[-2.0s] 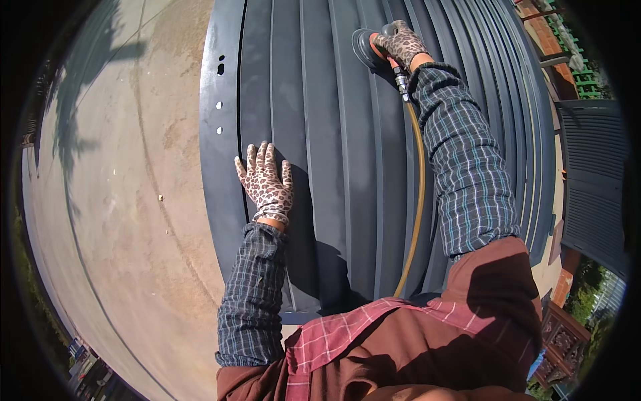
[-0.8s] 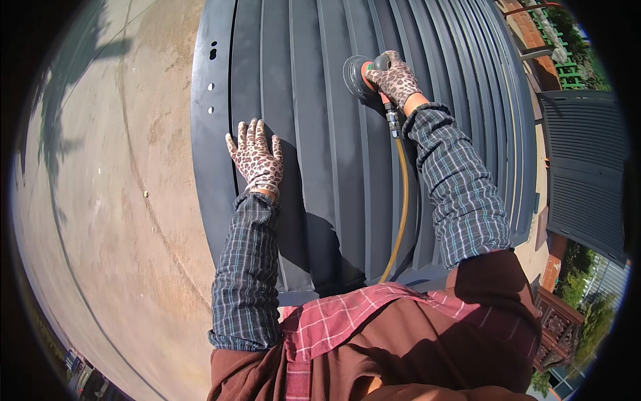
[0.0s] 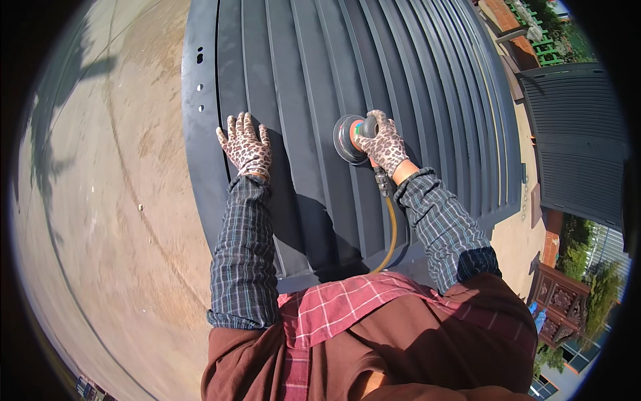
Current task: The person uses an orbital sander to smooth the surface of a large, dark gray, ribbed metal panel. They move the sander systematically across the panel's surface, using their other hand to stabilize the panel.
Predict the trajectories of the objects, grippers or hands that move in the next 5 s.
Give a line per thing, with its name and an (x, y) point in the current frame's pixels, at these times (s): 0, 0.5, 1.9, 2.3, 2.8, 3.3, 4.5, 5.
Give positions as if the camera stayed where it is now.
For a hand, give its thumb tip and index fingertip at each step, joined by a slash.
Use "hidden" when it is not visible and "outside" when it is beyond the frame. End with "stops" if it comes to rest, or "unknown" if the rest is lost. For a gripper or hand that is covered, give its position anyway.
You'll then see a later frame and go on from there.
orange and black orbital sander: (358, 135) (361, 146) (361, 157) (369, 112) (353, 85) (363, 172) (356, 163) (345, 77)
left hand: (260, 127)/(245, 115) (262, 126)/(246, 114) (260, 126)/(243, 113) (276, 120)/(259, 108) (265, 125)/(249, 111) (262, 124)/(246, 112) stops
right hand: (355, 139)/(369, 115) (359, 151)/(371, 126) (361, 163)/(370, 136) (370, 112)/(378, 94) (352, 84)/(363, 66) (363, 181)/(373, 153) (359, 172)/(367, 144) (346, 76)/(355, 58)

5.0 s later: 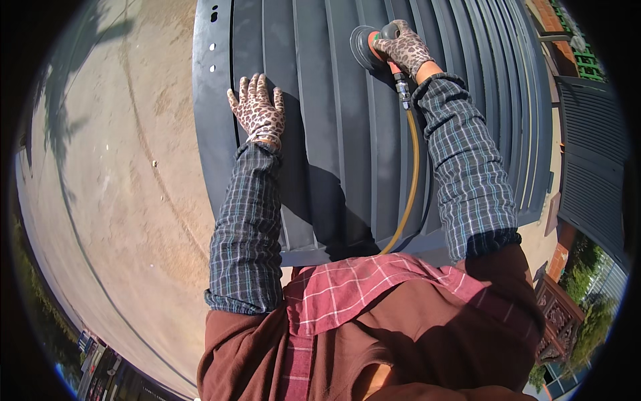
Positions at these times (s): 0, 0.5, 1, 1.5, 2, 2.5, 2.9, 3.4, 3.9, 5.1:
orange and black orbital sander: (375, 44) (377, 80) (374, 69) (391, 103) (375, 112) (375, 74) (374, 81) (358, 83) (273, 85) (113, 50)
right hand: (376, 43)/(388, 25) (378, 84)/(389, 60) (373, 67)/(387, 46) (392, 108)/(409, 85) (377, 118)/(394, 96) (379, 76)/(394, 57) (376, 84)/(393, 62) (355, 98)/(377, 63) (285, 169)/(272, 137) (370, 121)/(381, 108)

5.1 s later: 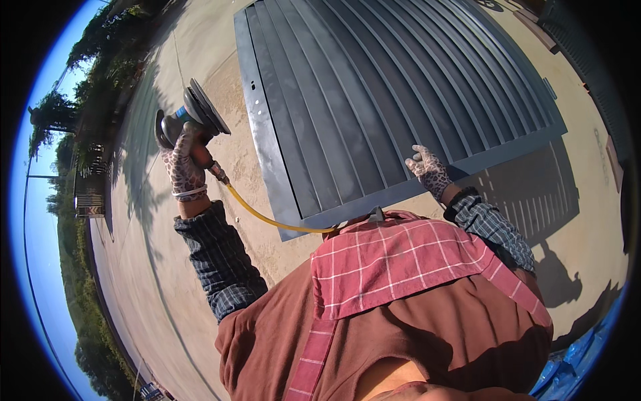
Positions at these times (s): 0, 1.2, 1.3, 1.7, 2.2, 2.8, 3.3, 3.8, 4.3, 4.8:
orange and black orbital sander: (190, 118) (331, 107) (336, 109) (341, 126) (349, 146) (341, 136) (354, 171) (330, 117) (345, 147) (355, 169)
left hand: (188, 127)/(170, 113) (341, 111)/(332, 89) (345, 112)/(336, 89) (350, 129)/(343, 106) (355, 150)/(349, 126) (345, 141)/(341, 115) (354, 185)/(359, 155) (335, 124)/(332, 97) (350, 156)/(349, 129) (355, 181)/(358, 151)
right hand: (405, 162)/(413, 149) (485, 176)/(515, 186) (485, 175)/(515, 185) unknown

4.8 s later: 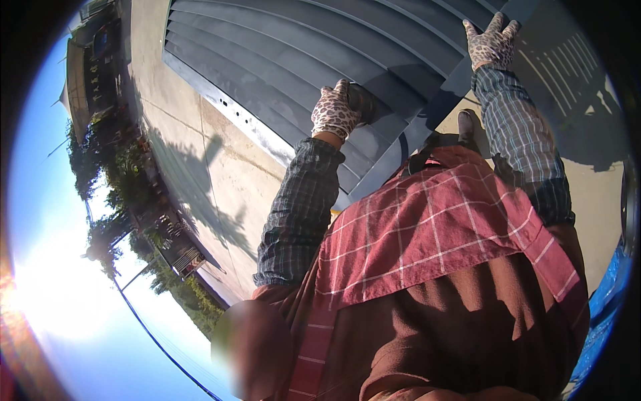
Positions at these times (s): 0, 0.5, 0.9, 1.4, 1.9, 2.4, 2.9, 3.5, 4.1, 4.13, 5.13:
orange and black orbital sander: (353, 103) (368, 116) (370, 117) (365, 113) (370, 116) (375, 121) (331, 91) (374, 122) (306, 70) (308, 66) (351, 74)
left hand: (359, 115)/(344, 84) (376, 131)/(364, 97) (375, 131)/(365, 97) (370, 127)/(358, 93) (374, 130)/(370, 97) (378, 136)/(373, 103) (338, 100)/(322, 72) (377, 137)/(373, 103) (312, 77)/(290, 55) (314, 74)/(291, 51) (355, 82)/(340, 51)

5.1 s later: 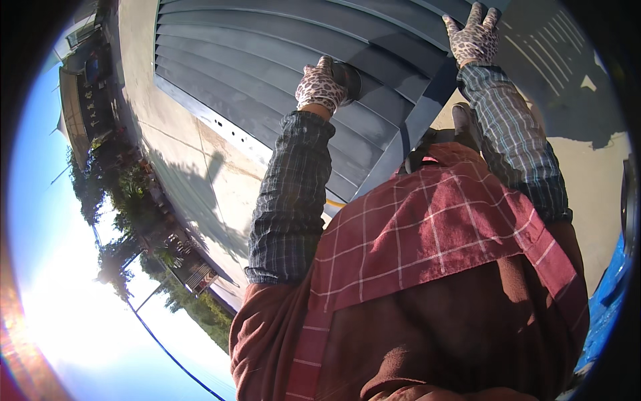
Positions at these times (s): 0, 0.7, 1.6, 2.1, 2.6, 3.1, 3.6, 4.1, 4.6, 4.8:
orange and black orbital sander: (340, 81) (378, 102) (377, 104) (378, 105) (377, 105) (353, 92) (331, 91) (343, 94) (273, 163) (310, 152)
left hand: (345, 89)/(326, 60) (381, 118)/(372, 82) (377, 119)/(371, 82) (378, 120)/(372, 86) (378, 122)/(373, 85) (355, 106)/(342, 72) (336, 102)/(321, 70) (350, 107)/(325, 76) (276, 161)/(268, 163) (314, 156)/(302, 163)
right hand: (448, 19)/(481, 5) (446, 16)/(480, 2) (446, 17)/(479, 4) (445, 18)/(479, 4) (443, 16)/(476, 2) (443, 18)/(476, 4) (444, 21)/(477, 7) (450, 18)/(482, 6) (429, 64)/(425, 43) (382, 178)/(358, 158)

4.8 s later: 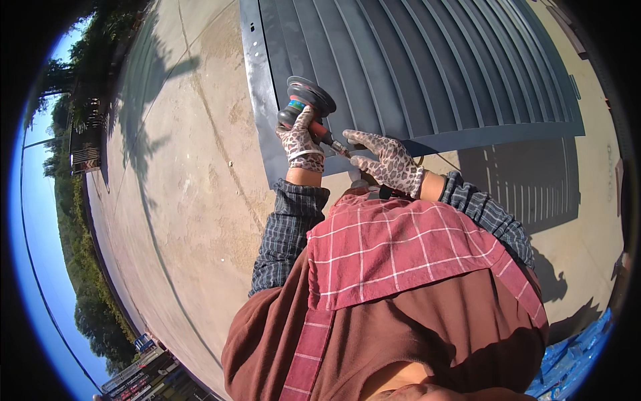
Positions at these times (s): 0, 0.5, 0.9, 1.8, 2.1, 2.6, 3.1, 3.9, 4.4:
orange and black orbital sander: (302, 105) (379, 112) (379, 104) (352, 71) (346, 86) (350, 106) (354, 124) (353, 130) (359, 134)
left hand: (306, 108)/(285, 109) (389, 142)/(368, 117) (417, 164)/(422, 149) (356, 199)/(350, 196) (363, 241)/(361, 244) (362, 224)/(357, 224) stops
right hand: (355, 161)/(348, 133) (378, 140)/(392, 106) (389, 136)/(394, 106) (354, 79)/(351, 50) (349, 99)/(335, 74) (360, 115)/(343, 94) (367, 130)/(345, 114) (364, 132)/(344, 124) (369, 133)/(347, 125)

